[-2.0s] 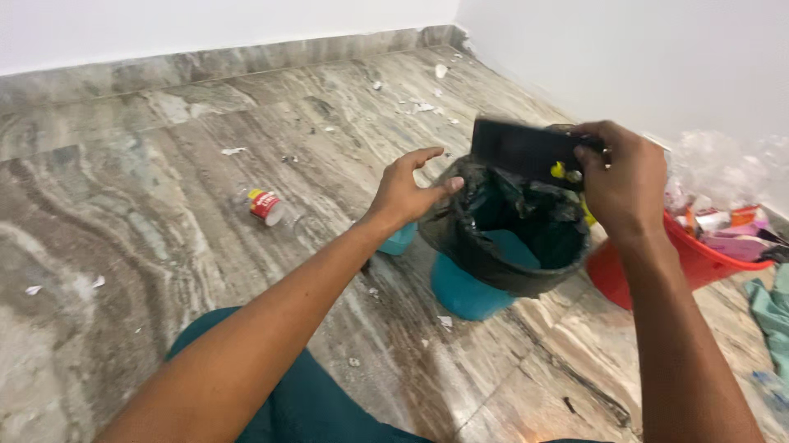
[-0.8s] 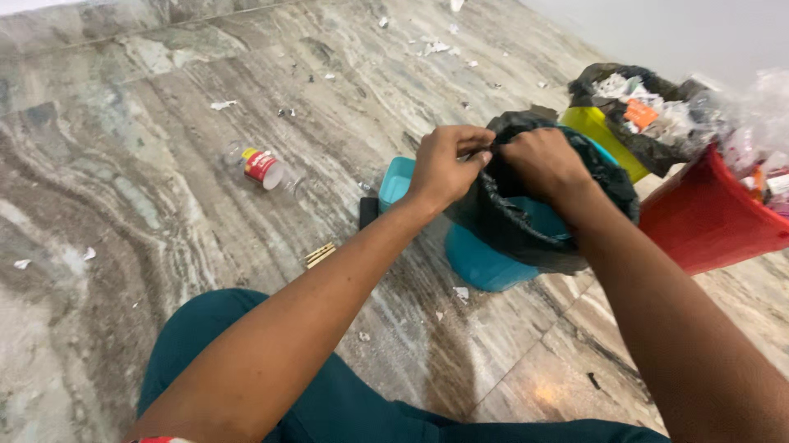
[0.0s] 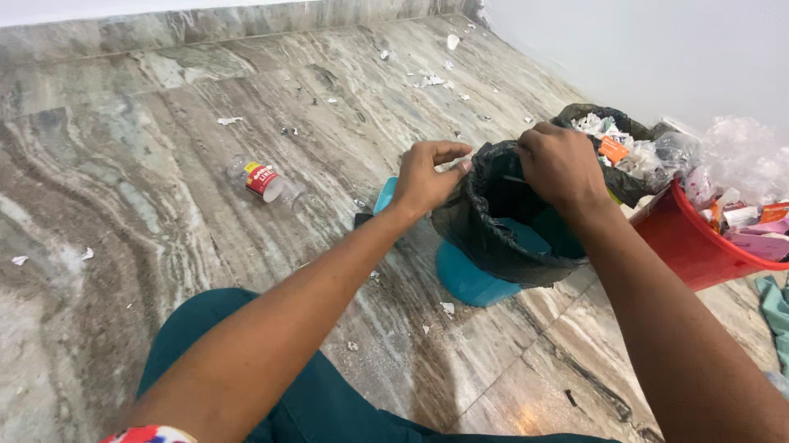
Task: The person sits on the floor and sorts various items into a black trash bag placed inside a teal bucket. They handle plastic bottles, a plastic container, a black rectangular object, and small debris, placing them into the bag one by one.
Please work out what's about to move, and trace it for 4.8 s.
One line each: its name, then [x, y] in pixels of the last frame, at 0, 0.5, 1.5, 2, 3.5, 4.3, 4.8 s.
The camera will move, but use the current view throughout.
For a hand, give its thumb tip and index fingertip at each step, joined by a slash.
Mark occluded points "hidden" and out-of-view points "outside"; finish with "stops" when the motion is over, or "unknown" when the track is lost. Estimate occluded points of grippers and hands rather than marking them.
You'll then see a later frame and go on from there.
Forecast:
wooden clothespin: [311, 261] [311, 261] [330, 241] [394, 179] hidden hidden hidden
left hand: [470, 162]/[469, 145] [330, 242]/[326, 238] [335, 246]/[330, 234] [394, 181]/[392, 180] [494, 188]/[491, 160] [419, 181]/[419, 173] [351, 225]/[351, 218]
right hand: [518, 148]/[522, 146] [386, 199]/[383, 194] [346, 245]/[344, 240] [401, 186]/[404, 176] [546, 223]/[545, 213] [460, 204]/[461, 196] [364, 245]/[365, 235]

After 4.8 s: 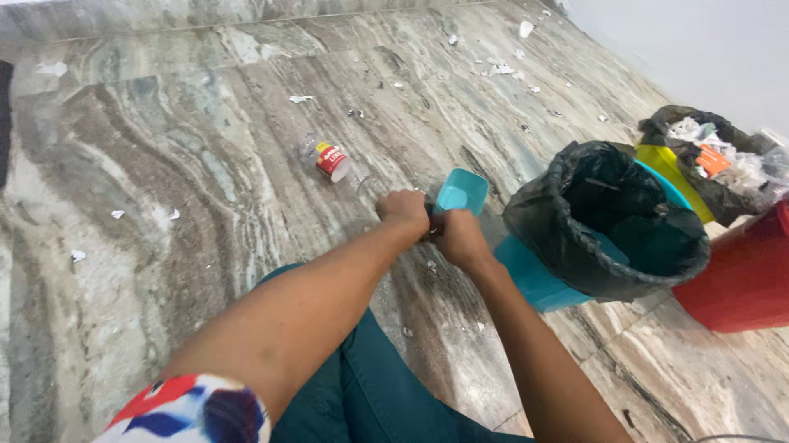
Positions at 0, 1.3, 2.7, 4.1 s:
left hand: [416, 216]/[415, 209] [506, 164]/[505, 159] [488, 156]/[492, 145] [421, 179]/[419, 178]
right hand: [429, 238]/[429, 228] [519, 176]/[521, 160] [594, 179]/[598, 175] [410, 217]/[431, 206]

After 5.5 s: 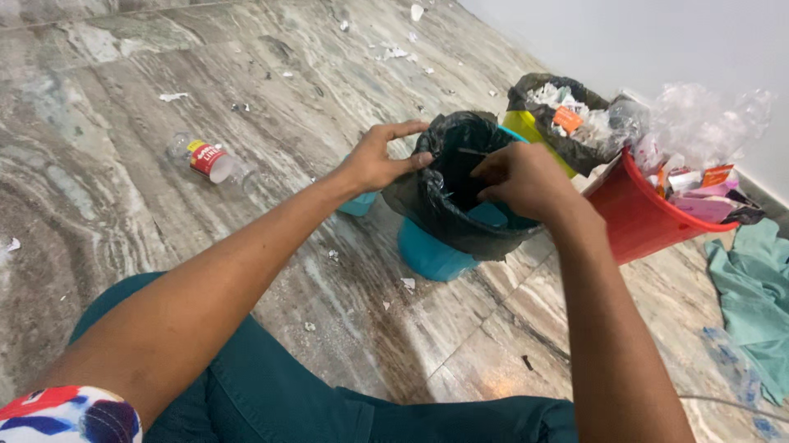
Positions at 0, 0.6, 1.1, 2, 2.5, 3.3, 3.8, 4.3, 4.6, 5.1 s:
light teal plastic container: [359, 203] [359, 203] [359, 180] [339, 151] [325, 50] [528, 160] [488, 188] [500, 194] stops
left hand: [430, 160]/[428, 128] [429, 156]/[428, 129] [361, 180]/[338, 160] [329, 178]/[328, 173] [316, 76]/[324, 76] [460, 167]/[458, 129] [463, 166]/[463, 135] [342, 57]/[328, 27] [214, 145]/[171, 85] [220, 145]/[178, 120]
right hand: [487, 196]/[477, 171] [447, 184]/[443, 197] [401, 112]/[408, 118] [331, 182]/[348, 133] [341, 77]/[342, 26] [583, 137]/[551, 120] [521, 179]/[525, 177] [506, 122]/[526, 138] [374, 114]/[382, 119] [269, 198]/[274, 162]

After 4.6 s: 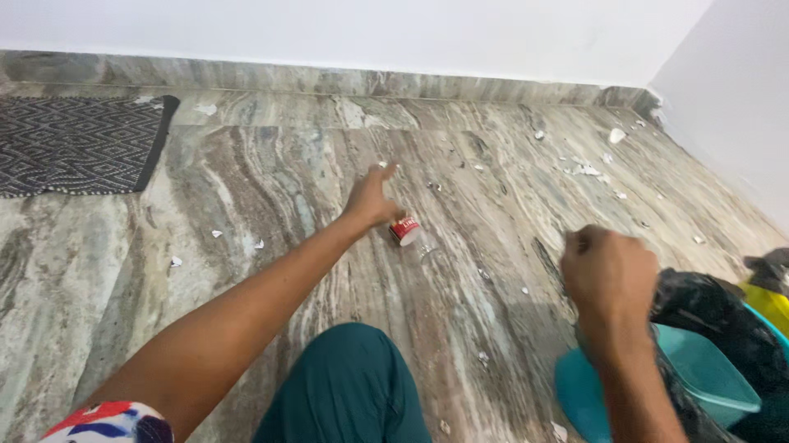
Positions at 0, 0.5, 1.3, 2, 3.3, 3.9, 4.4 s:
light teal plastic container: [703, 373] [703, 373] [703, 373] [703, 373] [666, 289] [663, 281] [674, 244]
clear plastic jar with red label: [404, 230] [401, 220] [438, 232] outside outside [725, 352] outside
left hand: [405, 214]/[393, 161] [402, 209]/[378, 181] [436, 211]/[423, 196] [676, 309]/[641, 241] [700, 286]/[661, 281] [697, 271]/[690, 281] [698, 241]/[686, 253]
right hand: [571, 237]/[575, 242] [429, 269]/[442, 239] [437, 271]/[469, 237] [738, 315]/outside outside [684, 372]/[786, 332] [745, 353]/outside

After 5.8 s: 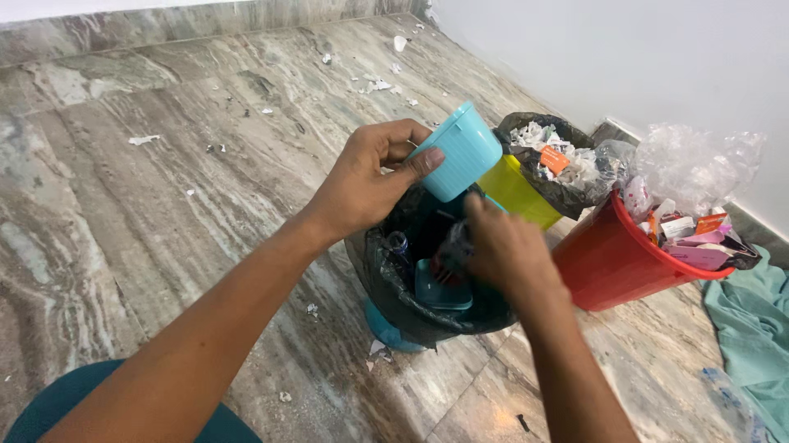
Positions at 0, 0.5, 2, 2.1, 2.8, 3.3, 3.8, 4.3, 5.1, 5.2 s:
light teal plastic container: [459, 153] [469, 197] [477, 232] [472, 236] [458, 256] [440, 260] stops
clear plastic jar with red label: [454, 252] [436, 281] [428, 257] [427, 255] [422, 176] [400, 122] [404, 126] [412, 162] [472, 202] [454, 207]
teal bucket with black liner: [425, 273] [425, 273] [425, 273] [425, 273] [425, 273] [425, 273] [425, 273] [425, 273] [441, 256] [436, 257]
small dark blue bottle: [398, 250] [398, 250] [398, 250] [398, 250] [398, 250] [399, 216] [427, 220] [417, 223] hidden hidden
left hand: [443, 156]/[445, 161] [453, 180]/[456, 168] [413, 230]/[420, 224] [418, 221]/[423, 217] [409, 145]/[419, 116] [354, 88]/[380, 51] [360, 90]/[387, 53] [380, 120]/[407, 84] [397, 221]/[376, 189] [388, 220]/[373, 201]
right hand: [473, 245]/[477, 211] [485, 243]/[549, 114] [469, 248]/[488, 197] [465, 248]/[485, 202] [459, 251]/[477, 229] [393, 240]/[389, 205] [457, 216]/[436, 196] [458, 225]/[486, 152] [471, 196]/[526, 141] [448, 204]/[483, 170]

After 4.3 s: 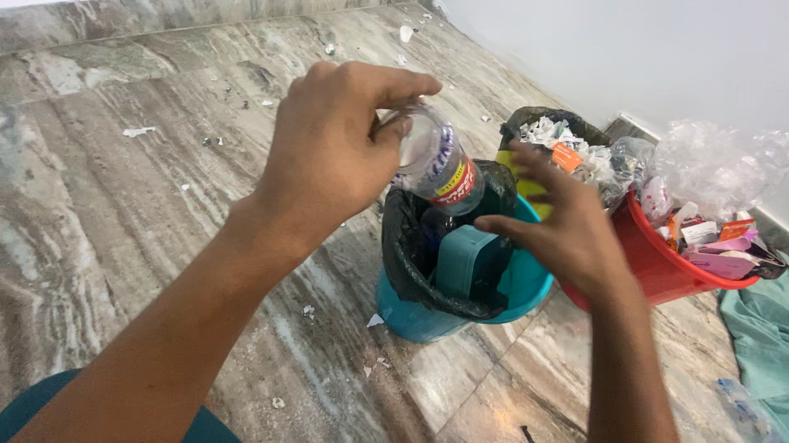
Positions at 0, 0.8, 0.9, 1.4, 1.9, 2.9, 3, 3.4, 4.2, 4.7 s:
clear plastic jar with red label: [435, 164] [498, 206] [477, 211] [447, 232] [443, 230] [410, 243] [403, 240] [347, 140] stops
teal bucket with black liner: [459, 256] [459, 260] [453, 260] [452, 260] [444, 261] [419, 273] [411, 264] [378, 183] [357, 156] [357, 156]
yellow bin of paper scraps: [552, 154] [552, 154] [552, 154] [552, 154] [552, 154] [552, 154] [552, 154] [552, 154] [593, 189] [532, 225]
red bucket of plastic waste: [666, 252] [666, 252] [666, 252] [666, 252] [666, 252] [666, 252] [666, 252] [666, 252] [675, 268] [620, 285]
left hand: [403, 117]/[436, 76] [414, 224]/[391, 188] [403, 221]/[387, 201] [395, 220]/[383, 214] [394, 212]/[384, 206] [391, 181]/[385, 165] [384, 172]/[377, 157] [314, 113]/[296, 109] [575, 189]/[578, 187] [510, 211]/[516, 211]
right hand: [481, 231]/[513, 151] [499, 202]/[564, 141] [472, 210]/[512, 173] [464, 211]/[470, 207] [463, 195]/[475, 210] [427, 230]/[433, 226] [429, 237]/[438, 208] [607, 232]/[663, 193] [678, 261]/[682, 240] [627, 281]/[627, 257]

